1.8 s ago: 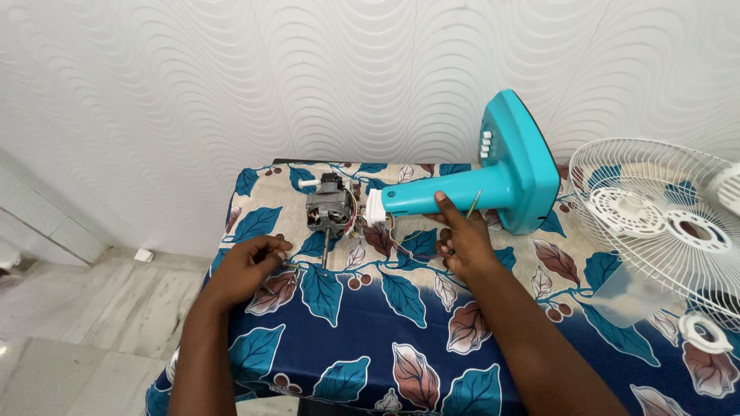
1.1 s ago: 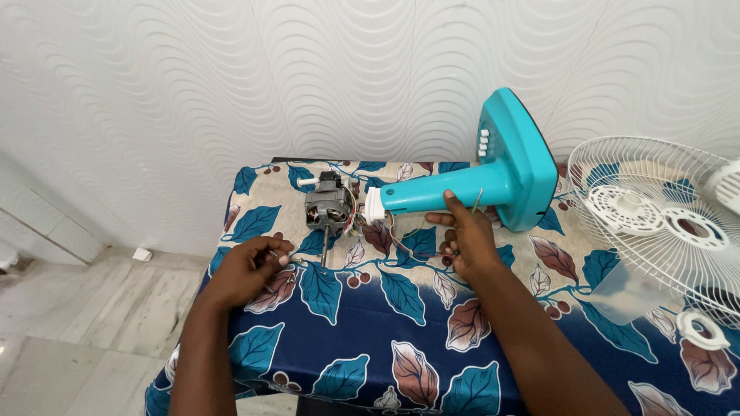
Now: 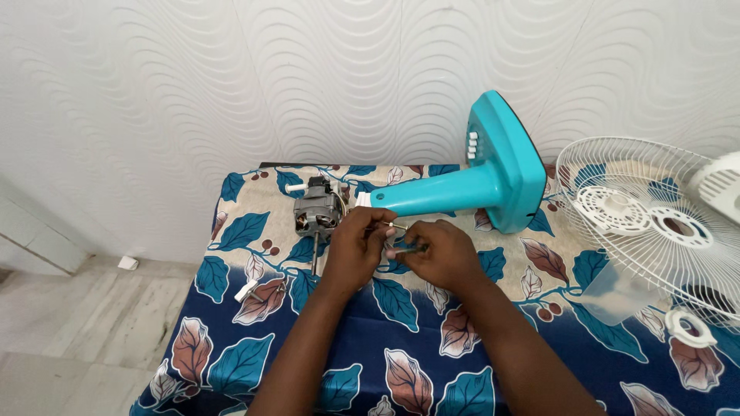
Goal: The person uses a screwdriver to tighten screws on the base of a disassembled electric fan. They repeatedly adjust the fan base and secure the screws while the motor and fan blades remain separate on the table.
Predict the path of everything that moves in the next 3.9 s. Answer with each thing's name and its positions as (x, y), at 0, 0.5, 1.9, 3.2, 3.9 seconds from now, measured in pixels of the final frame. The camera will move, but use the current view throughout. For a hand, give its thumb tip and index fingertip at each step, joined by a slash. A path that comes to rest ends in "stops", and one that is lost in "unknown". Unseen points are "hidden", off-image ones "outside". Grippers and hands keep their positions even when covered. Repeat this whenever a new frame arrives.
green-handled screwdriver: (409, 248) hidden (427, 280) stops
left hand: (389, 228)/(391, 216) (385, 236)/(389, 226) (388, 234)/(391, 226) (400, 239)/(390, 224) (390, 234)/(384, 237)
right hand: (386, 258)/(410, 242) (399, 239)/(400, 233) (402, 239)/(401, 232) (407, 231)/(406, 225) (407, 232)/(404, 227)

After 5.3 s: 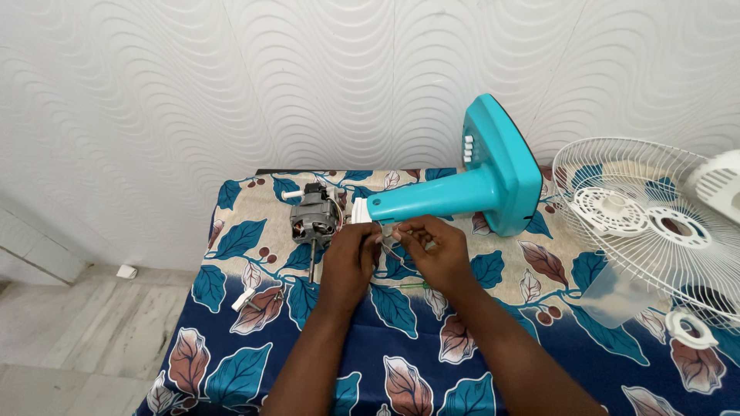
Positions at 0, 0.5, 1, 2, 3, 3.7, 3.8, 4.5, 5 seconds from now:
small metal bolt: (385, 235) (381, 218) (375, 201) stops
left hand: (378, 236)/(375, 226) (380, 226)/(378, 209) (375, 198)/(378, 186) (399, 228)/(396, 225) (381, 226)/(383, 222) (357, 227)/(370, 222) (358, 223)/(371, 218) (364, 220)/(380, 215) (367, 221)/(377, 222)
right hand: (396, 237)/(398, 229) (396, 231)/(398, 218) (407, 222)/(408, 217) (403, 230)/(402, 214) (407, 228)/(406, 218) (407, 231)/(405, 221) (407, 232)/(405, 220) (384, 230)/(373, 200) (385, 231)/(374, 205)

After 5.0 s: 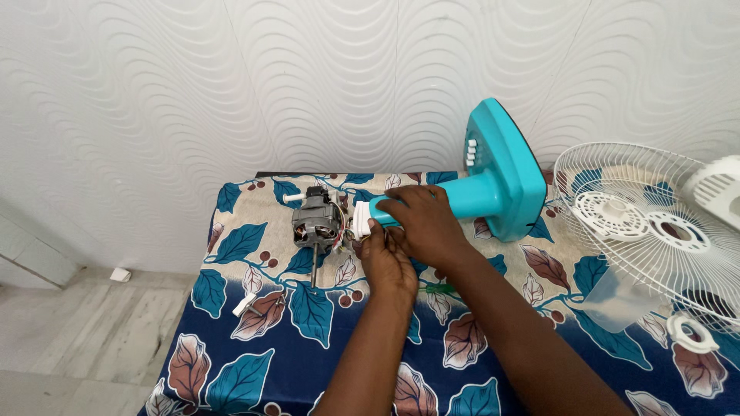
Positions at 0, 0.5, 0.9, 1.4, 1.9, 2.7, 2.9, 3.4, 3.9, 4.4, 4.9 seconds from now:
green-handled screwdriver: (429, 288) (429, 288) (428, 287) (438, 222) (390, 174) (379, 174) (379, 172) (374, 177) stops
right hand: (391, 233)/(379, 207) (404, 232)/(381, 205) (428, 284)/(433, 270) (430, 237)/(434, 221) (385, 176)/(385, 170) (374, 180)/(371, 160) (375, 176)/(371, 157) (371, 184)/(354, 160) (368, 187)/(359, 156) (365, 176)/(354, 149) (367, 174)/(356, 147)

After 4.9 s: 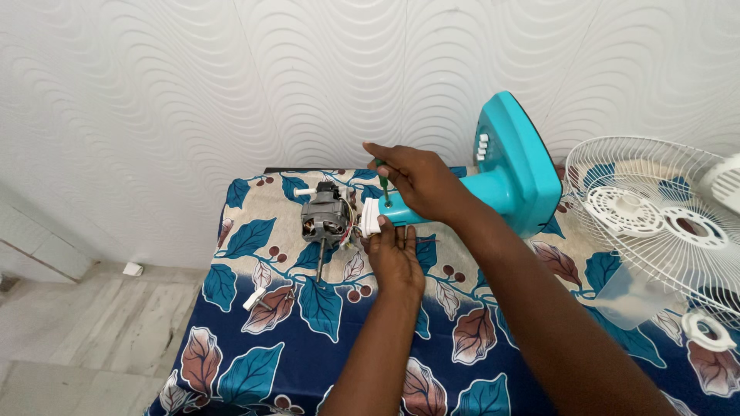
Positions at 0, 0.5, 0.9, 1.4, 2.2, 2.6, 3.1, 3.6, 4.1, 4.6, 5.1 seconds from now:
green-handled screwdriver: (383, 174) (385, 177) (383, 176) (392, 175) (390, 176) (391, 178) (392, 176) (389, 181) (420, 209) (427, 199) (406, 203)
left hand: (379, 218)/(386, 213) (379, 218)/(386, 213) (379, 219)/(385, 212) (380, 218)/(386, 213) (381, 219)/(388, 214) (380, 219)/(385, 212) (381, 217)/(390, 214) (381, 217)/(391, 214) (383, 221)/(391, 215) (379, 217)/(386, 211) (395, 224)/(396, 238)
right hand: (373, 171)/(362, 143) (379, 179)/(365, 149) (380, 190)/(374, 178) (374, 188)/(390, 169) (378, 183)/(375, 143) (378, 182)/(373, 146) (379, 184)/(381, 144) (377, 190)/(382, 164) (409, 209)/(410, 202) (412, 200)/(416, 183) (398, 213)/(402, 190)

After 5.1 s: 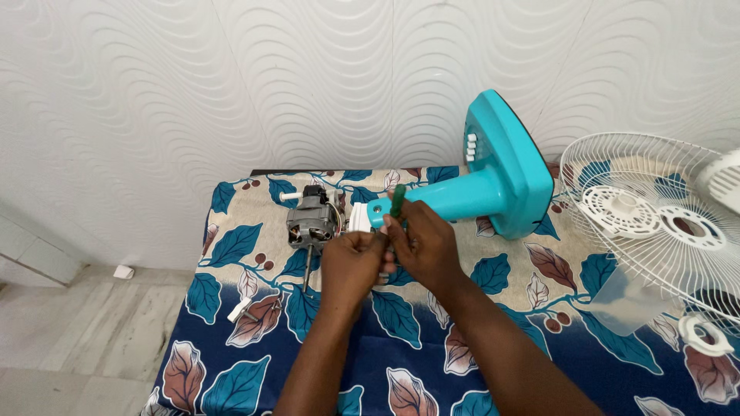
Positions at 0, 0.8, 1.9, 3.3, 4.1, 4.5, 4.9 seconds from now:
green-handled screwdriver: (394, 210) (349, 190) (366, 183) (367, 187) (361, 185) (366, 183) (367, 183)
left hand: (384, 231)/(386, 245) (354, 185)/(345, 171) (378, 176)/(365, 163) (363, 167)/(367, 157) (365, 171)/(361, 157) (364, 172)/(367, 154) (372, 176)/(367, 148)
right hand: (386, 221)/(390, 196) (390, 232)/(379, 236) (384, 228)/(379, 228) stops

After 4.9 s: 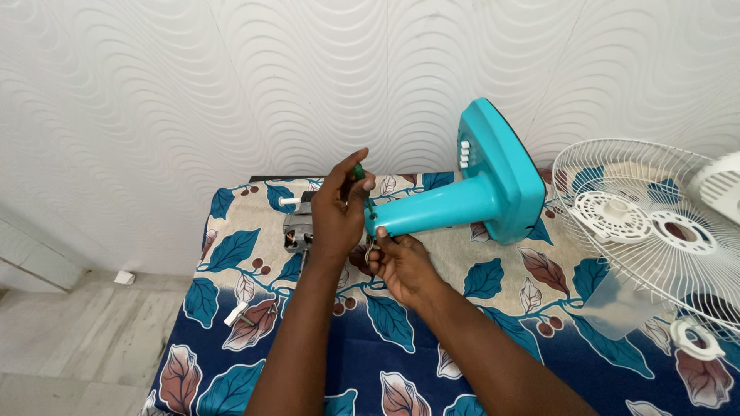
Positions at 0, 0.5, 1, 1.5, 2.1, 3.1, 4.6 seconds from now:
left hand: (370, 181)/(365, 153) (370, 182)/(359, 158) (367, 181)/(361, 157) (367, 180)/(368, 153) (368, 177)/(360, 153) (376, 174)/(370, 156) (365, 150)/(367, 189)

